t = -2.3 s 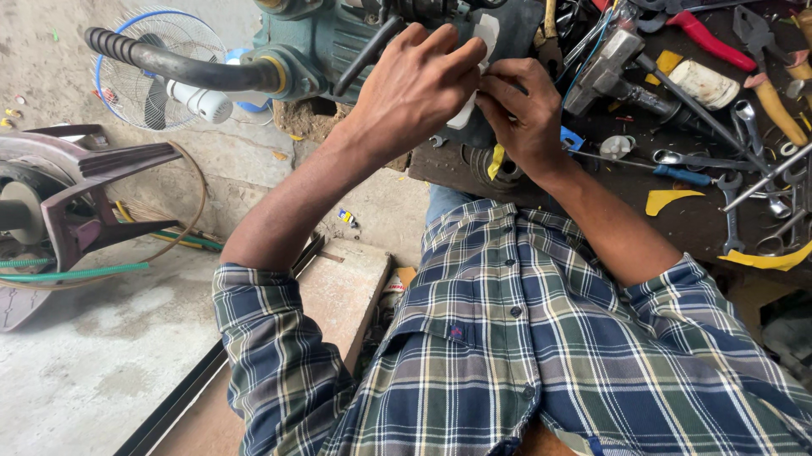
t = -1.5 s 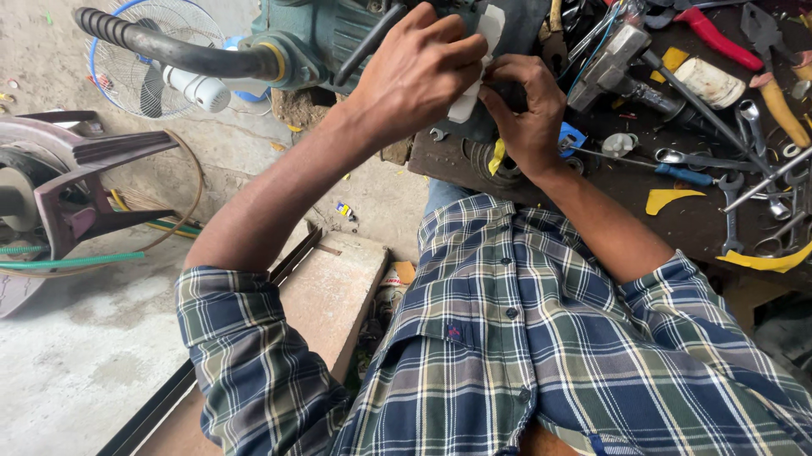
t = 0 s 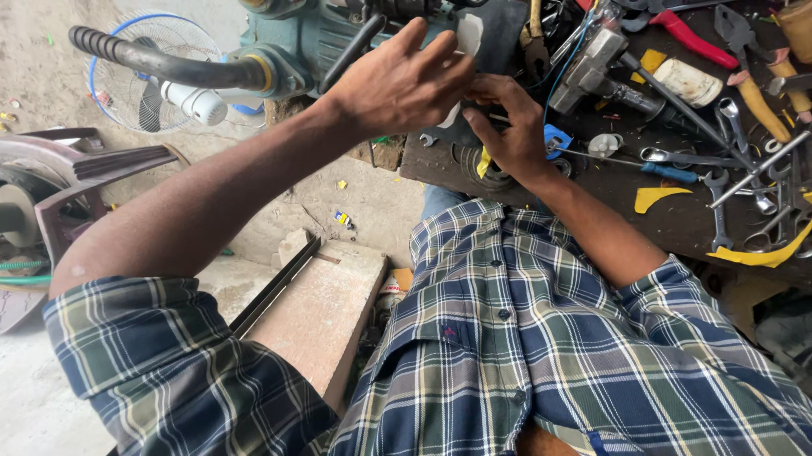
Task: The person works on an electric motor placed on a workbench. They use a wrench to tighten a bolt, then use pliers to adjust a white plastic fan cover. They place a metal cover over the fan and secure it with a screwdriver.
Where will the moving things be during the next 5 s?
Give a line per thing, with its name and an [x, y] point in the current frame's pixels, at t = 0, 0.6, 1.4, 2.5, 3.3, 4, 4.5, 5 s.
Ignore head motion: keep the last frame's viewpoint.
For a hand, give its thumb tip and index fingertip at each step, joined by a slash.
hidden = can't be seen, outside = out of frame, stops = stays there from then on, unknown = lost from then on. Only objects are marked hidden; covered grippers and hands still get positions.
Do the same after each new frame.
pliers with pale yellow handles: [535, 35] [535, 35] outside [554, 115] [563, 114] [517, 99] [522, 87] [527, 84]
left hand: [434, 92]/[452, 70] [451, 82]/[449, 70] [457, 113]/[448, 71] [474, 88]/[457, 70] stops
right hand: [465, 111]/[474, 84] [470, 116]/[475, 92] [625, 14]/outside [548, 109]/[540, 40] [567, 124]/[559, 62] [544, 129]/[506, 75] [547, 104]/[506, 54] [552, 105]/[506, 77]

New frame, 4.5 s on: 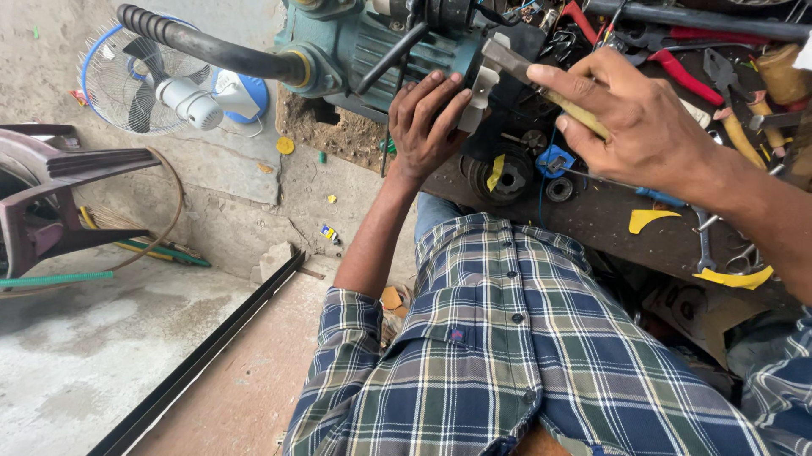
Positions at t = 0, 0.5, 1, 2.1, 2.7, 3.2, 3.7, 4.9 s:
white plastic motor fan: [483, 82] [486, 82] [486, 82] [468, 87] [475, 88] [481, 108] [457, 112] [431, 80]
pliers with pale yellow handles: [558, 98] [556, 97] [546, 95] [547, 148] [556, 151] stops
left hand: [483, 110]/[466, 91] [485, 108]/[469, 90] [483, 109]/[467, 90] [465, 113]/[463, 91] [477, 111]/[468, 93] [482, 132]/[475, 121] [458, 131]/[446, 122] [432, 98]/[416, 83]
right hand: [559, 124]/[528, 73] [561, 126]/[522, 97] [556, 126]/[516, 97] [534, 173]/[535, 143] unknown

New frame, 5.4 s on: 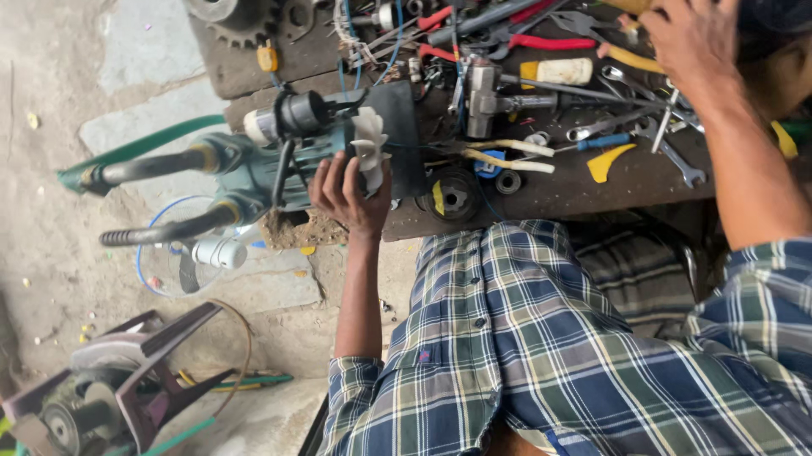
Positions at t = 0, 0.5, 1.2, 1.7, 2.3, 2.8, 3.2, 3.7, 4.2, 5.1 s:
white plastic motor fan: [369, 148] [381, 142] [389, 136] [393, 133] [397, 131] stops
flat metal file: hidden hidden [512, 86] [441, 132] [450, 136] [444, 141] [451, 140] [447, 134] [452, 133] [454, 137]
left hand: [381, 159]/[354, 158] [393, 155]/[370, 155] [407, 152]/[378, 158] [413, 147]/[379, 154] [414, 147]/[387, 156] stops

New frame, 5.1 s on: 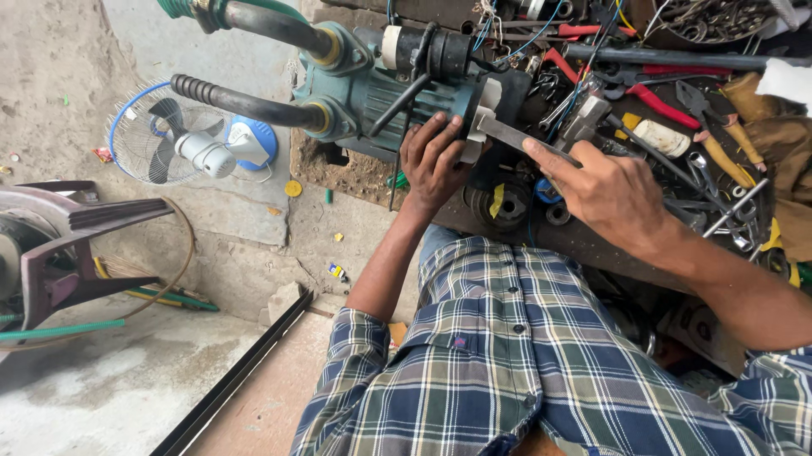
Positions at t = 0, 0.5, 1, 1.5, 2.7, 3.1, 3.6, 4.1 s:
white plastic motor fan: [482, 119] [480, 120] [482, 119] [480, 118] [464, 119] stops
flat metal file: [540, 149] [530, 149] [540, 147] [542, 138] [562, 186] [554, 181] stops
left hand: [484, 142]/[461, 144] [484, 143]/[460, 145] [480, 142]/[461, 146] [485, 144]/[461, 140] [456, 132]/[451, 122] [461, 115]/[457, 120] [455, 105]/[445, 114] [453, 131]/[440, 119]
right hand: [547, 175]/[525, 141] [543, 169]/[521, 138] [551, 171]/[526, 141] [550, 166]/[543, 131] [558, 201]/[565, 173] [551, 196]/[558, 167] stops

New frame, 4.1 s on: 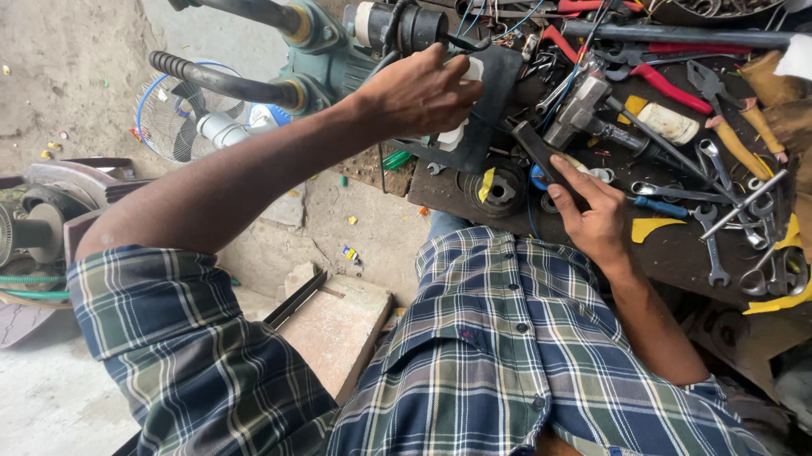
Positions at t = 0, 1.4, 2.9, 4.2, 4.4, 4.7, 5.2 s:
white plastic motor fan: [462, 101] [464, 100] [472, 98] [478, 96] stops
flat metal file: [552, 172] [541, 165] [520, 133] [523, 129] [526, 127] [527, 130] [524, 134]
left hand: [448, 113]/[436, 101] [451, 100]/[450, 97] [468, 134]/[448, 105] [461, 123]/[452, 109] stops
right hand: [549, 187]/[557, 156] [538, 183]/[544, 152] [524, 158]/[518, 120] [525, 149]/[514, 114] [522, 152]/[512, 115] [526, 156]/[514, 119] [531, 155]/[513, 124]

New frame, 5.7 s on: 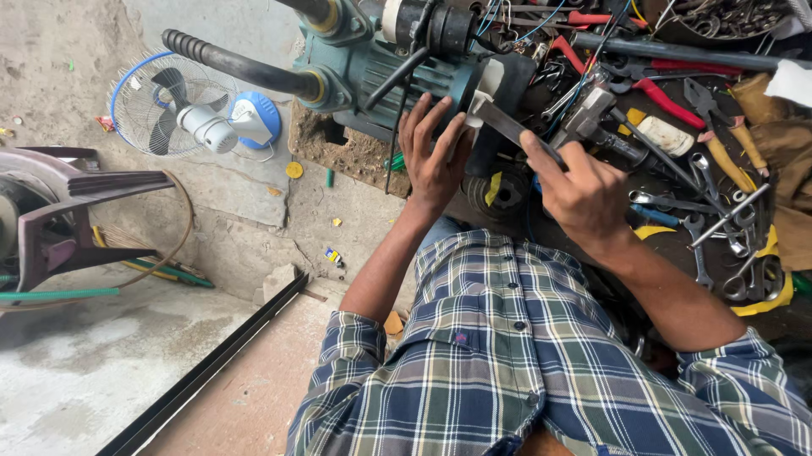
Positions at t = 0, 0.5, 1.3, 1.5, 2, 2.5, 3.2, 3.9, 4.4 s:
white plastic motor fan: [483, 99] [482, 102] [481, 105] [482, 105] [481, 104] [480, 105] [464, 105] stops
pliers with pale yellow handles: hidden hidden hidden hidden hidden hidden [530, 168] [536, 168] [632, 153]
flat metal file: [530, 141] [534, 140] [537, 145] [536, 147] [538, 154] [540, 145] [567, 248] [580, 249] [580, 249]
left hand: [470, 130]/[464, 112] [473, 130]/[464, 112] [479, 134]/[461, 112] [480, 135]/[462, 114] [470, 133]/[461, 112] [467, 129]/[457, 109] [477, 217]/[495, 184] [483, 221]/[502, 186] [485, 223]/[504, 194]
right hand: [533, 159]/[521, 129] [549, 150]/[527, 126] [528, 159]/[529, 115] [527, 159]/[518, 119] [526, 154]/[513, 124] [537, 157]/[539, 121] [541, 249]/[530, 228] [549, 209]/[564, 190] [658, 192]/[662, 185]

